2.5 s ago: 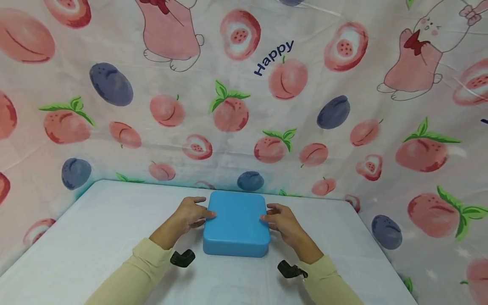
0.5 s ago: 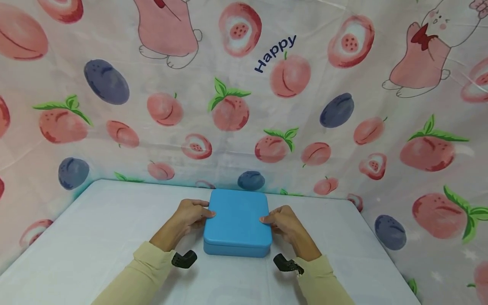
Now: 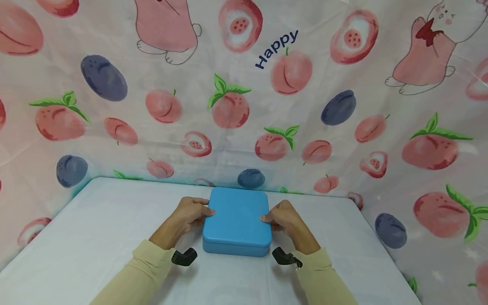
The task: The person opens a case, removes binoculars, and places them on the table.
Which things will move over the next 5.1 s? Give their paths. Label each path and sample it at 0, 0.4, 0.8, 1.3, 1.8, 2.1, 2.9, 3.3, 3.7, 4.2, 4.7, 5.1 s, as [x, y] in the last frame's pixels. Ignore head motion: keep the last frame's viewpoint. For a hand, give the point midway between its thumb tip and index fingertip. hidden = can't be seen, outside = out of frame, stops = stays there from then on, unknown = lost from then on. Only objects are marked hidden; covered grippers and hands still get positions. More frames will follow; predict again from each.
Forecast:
blue square lid: [238, 216] [238, 215] [238, 211] [236, 208] [227, 204] [220, 203] [199, 199] [192, 197] [181, 196] [172, 197] [164, 199] [157, 202]
left hand: [214, 207] [215, 205] [214, 200] [211, 194] [202, 190] [194, 190] [174, 186] [166, 184] [155, 183] [145, 183] [136, 186] [130, 189]
right hand: [266, 217] [265, 210] [266, 204] [265, 200] [257, 196] [251, 195] [233, 191] [226, 189] [217, 188] [207, 187] [199, 190] [192, 193]

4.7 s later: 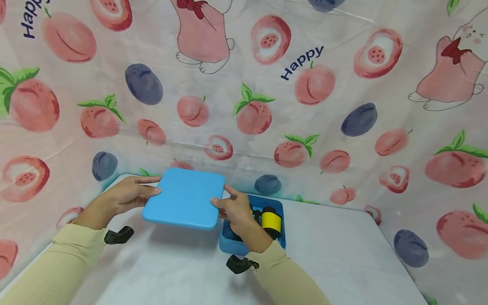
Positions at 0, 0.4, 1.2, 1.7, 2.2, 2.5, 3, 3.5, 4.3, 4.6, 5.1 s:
blue square lid: [187, 197] [180, 200] [171, 205] [165, 208] [163, 212] [162, 213] [162, 215] [160, 215] [160, 220] stops
left hand: [163, 183] [157, 186] [151, 191] [147, 195] [147, 198] [147, 200] [145, 202] [144, 203] [133, 207] [143, 200] [172, 198]
right hand: [220, 191] [214, 194] [204, 197] [200, 200] [198, 205] [197, 207] [196, 210] [196, 213] [194, 210] [196, 204] [217, 198]

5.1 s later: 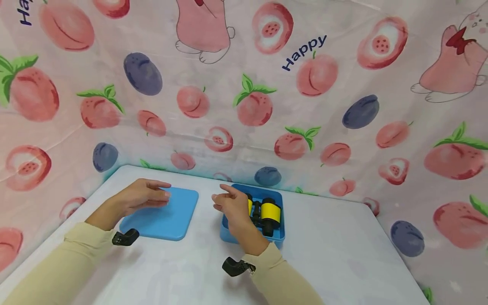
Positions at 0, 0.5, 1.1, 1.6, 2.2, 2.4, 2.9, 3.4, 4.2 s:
left hand: [173, 190] [207, 189] [236, 193] [230, 198] [231, 205] stops
right hand: [217, 190] [245, 191] [269, 199] [262, 204] [253, 209] [251, 213] stops

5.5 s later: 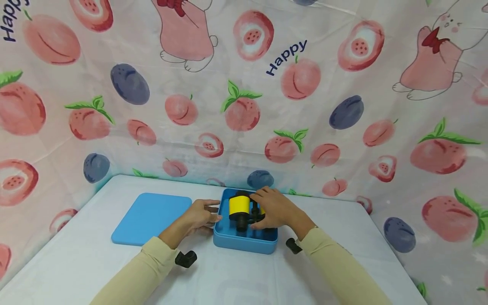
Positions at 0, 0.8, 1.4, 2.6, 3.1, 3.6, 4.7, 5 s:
yellow and black binoculars: [254, 210] [263, 207] [269, 208] [288, 207] [297, 206] [306, 207] [315, 208] [316, 209]
right hand: [250, 211] [260, 208] [265, 208] [284, 208] [293, 207] [303, 207] [311, 209] [311, 210]

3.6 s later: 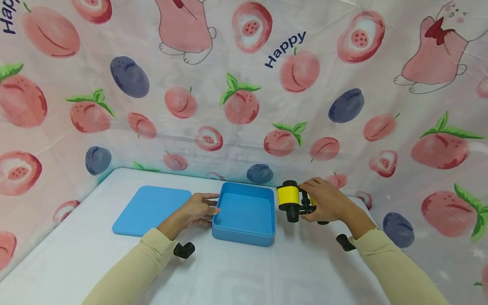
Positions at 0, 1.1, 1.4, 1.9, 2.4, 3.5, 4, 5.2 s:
yellow and black binoculars: [304, 201] [313, 202] [313, 203] [311, 207] [311, 209] [312, 212] [312, 212] [311, 216]
right hand: [300, 202] [309, 203] [309, 205] [308, 207] [309, 210] [309, 213] [309, 213] [308, 217]

